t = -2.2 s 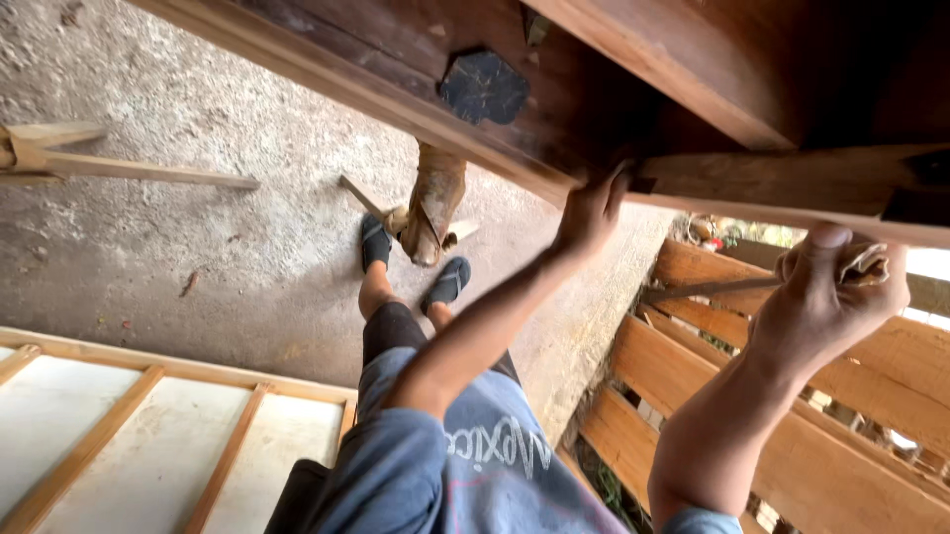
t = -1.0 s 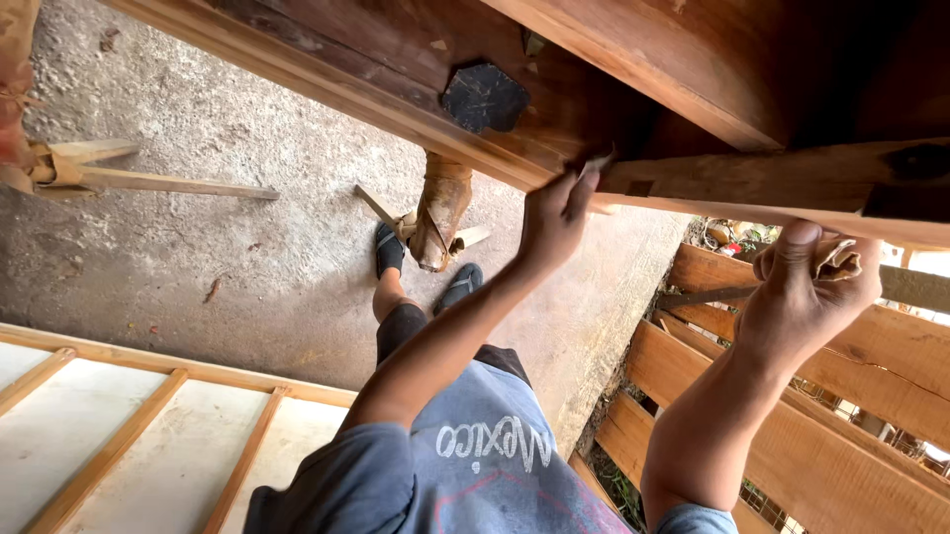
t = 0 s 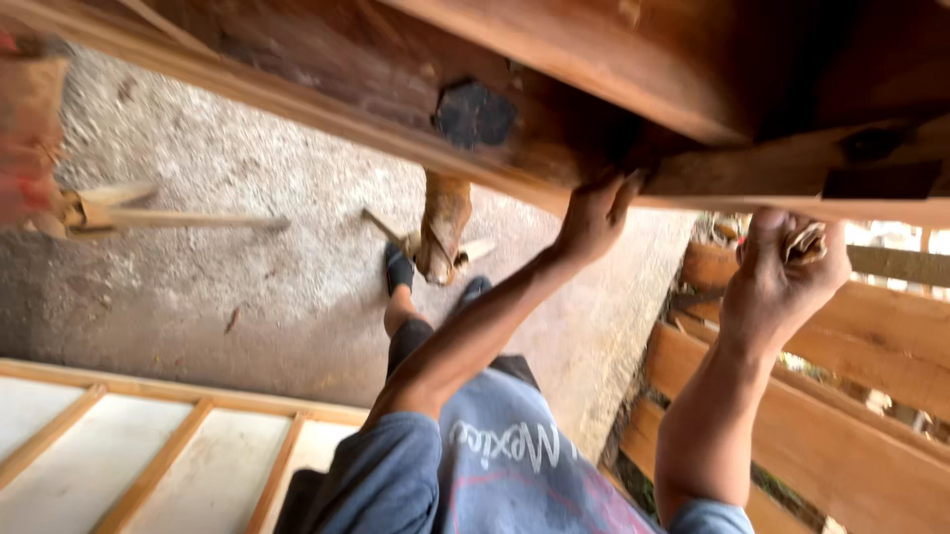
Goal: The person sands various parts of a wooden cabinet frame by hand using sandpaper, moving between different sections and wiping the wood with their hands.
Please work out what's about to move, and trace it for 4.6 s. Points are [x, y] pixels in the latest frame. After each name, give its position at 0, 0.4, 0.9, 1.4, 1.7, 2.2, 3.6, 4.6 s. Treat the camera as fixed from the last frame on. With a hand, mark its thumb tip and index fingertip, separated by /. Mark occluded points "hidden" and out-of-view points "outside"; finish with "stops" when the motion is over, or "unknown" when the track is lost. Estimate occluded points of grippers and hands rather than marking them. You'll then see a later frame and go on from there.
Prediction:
dark gray sandpaper piece: [635, 178] [670, 182] [647, 192] [617, 202] [633, 197] [722, 196] [708, 197] [776, 214]
folded tan sandpaper: [803, 242] [791, 247] [782, 254] [685, 267] [604, 324] [596, 348] [577, 351] [527, 415]
left hand: [646, 190]/[653, 182] [656, 186]/[663, 174] [654, 193]/[660, 179] [631, 200]/[639, 183] [649, 202]/[660, 174] [697, 212]/[709, 188] [702, 204]/[705, 199] [760, 228]/[809, 201]
right hand: [778, 205]/[764, 224] [759, 198]/[755, 208] [749, 208]/[748, 217] [659, 255]/[687, 227] [587, 314]/[604, 301] [578, 339]/[593, 329] [560, 347]/[568, 357] [517, 392]/[514, 404]

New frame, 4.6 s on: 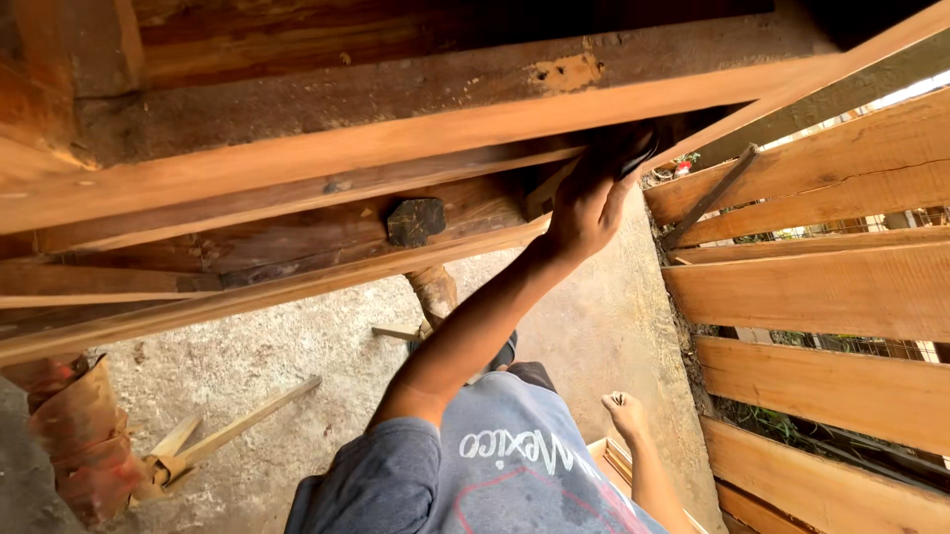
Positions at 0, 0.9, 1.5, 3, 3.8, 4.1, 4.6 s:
dark gray sandpaper piece: [638, 151] [611, 144] [634, 196] [682, 108] [595, 138] [478, 315] [391, 382]
folded tan sandpaper: [616, 399] [607, 356] [632, 325] [792, 133] [706, 156] [568, 309] hidden
left hand: [638, 165]/[648, 132] [598, 169]/[581, 181] [640, 209]/[640, 193] [675, 126]/[680, 98] [595, 165]/[589, 150] [464, 315]/[470, 296] [380, 367]/[403, 376]
right hand: [595, 386]/[600, 397] [589, 351]/[598, 361] [616, 320]/[627, 320] [737, 108]/[739, 110] [667, 149]/[681, 95] [568, 297]/[539, 262] [364, 388]/[357, 330]

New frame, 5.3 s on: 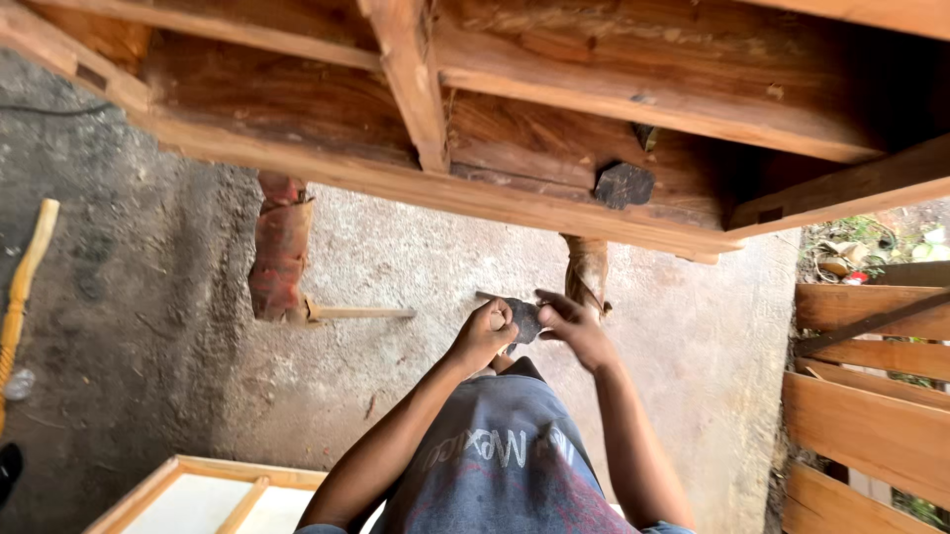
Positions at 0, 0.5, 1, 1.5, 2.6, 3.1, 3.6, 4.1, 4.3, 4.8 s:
dark gray sandpaper piece: [520, 319] [639, 300] [573, 306] [517, 263] [794, 102] outside [412, 84] [393, 124] [390, 118] [425, 195]
folded tan sandpaper: hidden [568, 222] hidden hidden hidden hidden [247, 46] [276, 69] [269, 69] [371, 190]
left hand: [515, 328]/[506, 323] [579, 233]/[566, 154] [572, 293]/[579, 257] [472, 247]/[476, 213] [449, 20]/outside outside [293, 32]/outside [317, 64]/[308, 44] [312, 58]/[302, 50] [406, 201]/[405, 166]
right hand: [549, 308]/[544, 294] [648, 309]/[646, 307] [585, 309]/[587, 301] [526, 279]/[516, 252] [890, 120]/[896, 80] outside [356, 102]/[361, 60] [381, 147]/[395, 118] [372, 152]/[380, 118] [442, 196]/[437, 185]

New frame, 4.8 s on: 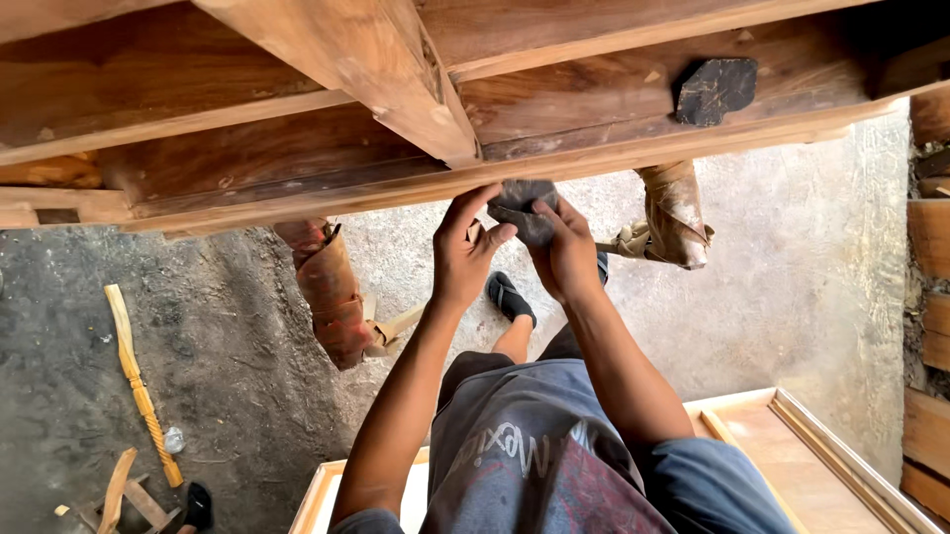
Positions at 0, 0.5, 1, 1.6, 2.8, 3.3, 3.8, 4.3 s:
dark gray sandpaper piece: [524, 209] [555, 228] [495, 124] [537, 125] [513, 36] [472, 137] outside outside
folded tan sandpaper: [473, 231] [505, 231] [422, 163] [419, 149] [423, 171] [324, 230] [351, 249] [376, 242]
left hand: [514, 228]/[497, 191] [540, 230]/[523, 224] [457, 139]/[424, 112] [459, 131]/[447, 127] [455, 161]/[435, 136] [392, 171]/[236, 157] [394, 173]/[284, 174] [419, 155]/[395, 170]
right hand: [540, 201]/[526, 187] [558, 238]/[544, 229] [501, 154]/[507, 114] [536, 148]/[538, 118] [518, 103]/[518, 36] [566, 130]/[517, 74] outside outside

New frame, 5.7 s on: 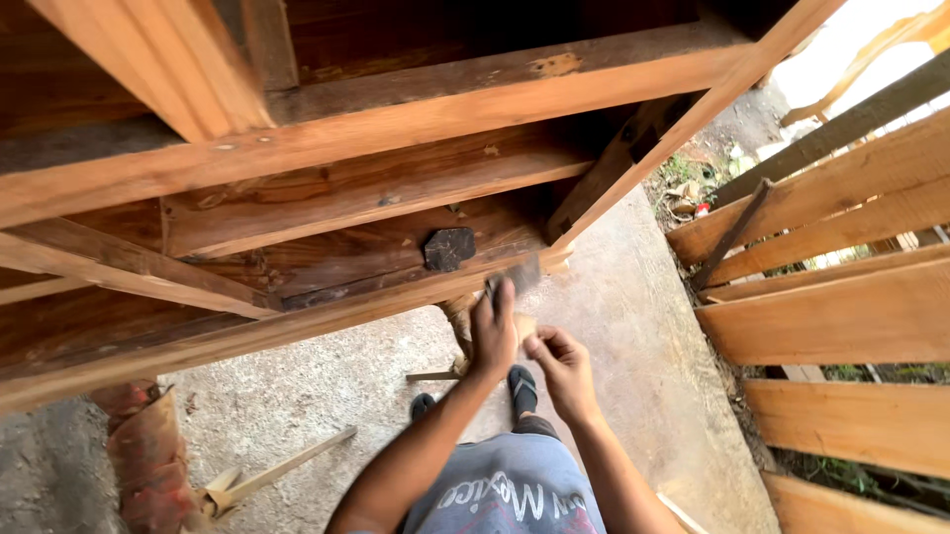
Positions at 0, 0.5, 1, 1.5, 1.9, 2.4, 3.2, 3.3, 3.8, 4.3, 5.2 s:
dark gray sandpaper piece: [514, 279] [686, 90] [654, 146] [653, 134] [635, 148] [587, 176] [667, 70] [699, 42] [604, 91] [513, 90] [492, 316]
folded tan sandpaper: [524, 326] [684, 256] [659, 242] [651, 254] [646, 263] [644, 264] [637, 260] [641, 261] [627, 247] [591, 237] [539, 290]
left hand: [508, 282]/[523, 277] [699, 109]/[695, 73] [658, 151]/[652, 126] [646, 154]/[635, 134] [633, 164]/[626, 141] [593, 174]/[592, 162] [672, 87]/[666, 54] [698, 76]/[693, 41] [594, 112]/[607, 120] [481, 92]/[487, 67] [495, 325]/[483, 315]
right hand: [531, 341]/[527, 335] [687, 264]/[679, 264] [660, 244]/[659, 243] [633, 274]/[633, 268] [640, 275]/[634, 266] [641, 275]/[633, 266] [635, 271]/[628, 262] [638, 271]/[631, 263] [623, 255]/[613, 249] [588, 220]/[576, 223] [535, 295]/[539, 293]

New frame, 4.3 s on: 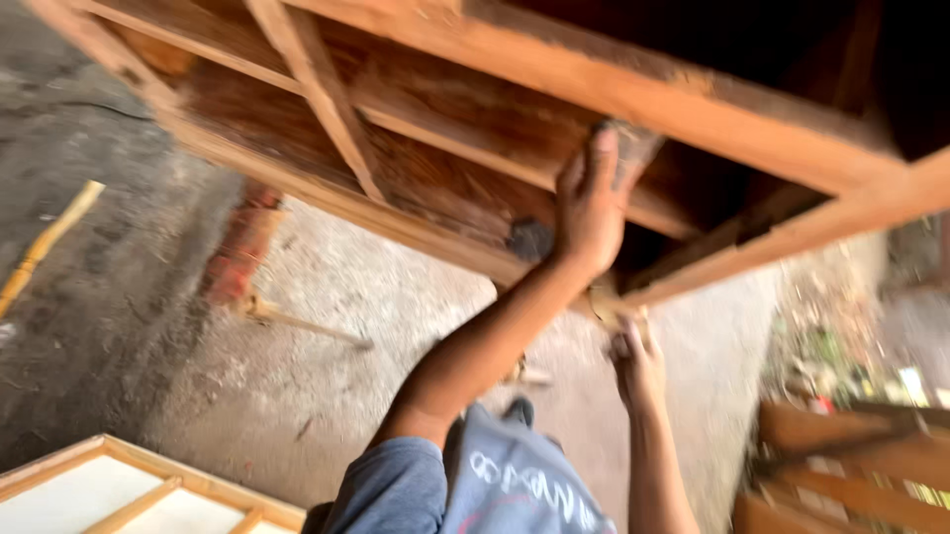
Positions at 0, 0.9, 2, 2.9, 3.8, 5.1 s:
dark gray sandpaper piece: [626, 151] [498, 336] [479, 360] [374, 336] [383, 193] [356, 85]
folded tan sandpaper: [620, 341] [561, 361] [553, 350] hidden [322, 184] hidden
dark gray sandpaper piece: hidden [540, 325] [522, 361] hidden hidden hidden
left hand: [595, 131]/[623, 121] [493, 344]/[492, 330] [471, 361]/[474, 347] [351, 328]/[373, 306] [338, 194]/[334, 196] [324, 69]/[333, 79]
right hand: [630, 324]/[619, 319] [555, 361]/[560, 363] [541, 354]/[541, 347] [384, 299]/[382, 293] [390, 198]/[382, 194] [342, 92]/[353, 84]

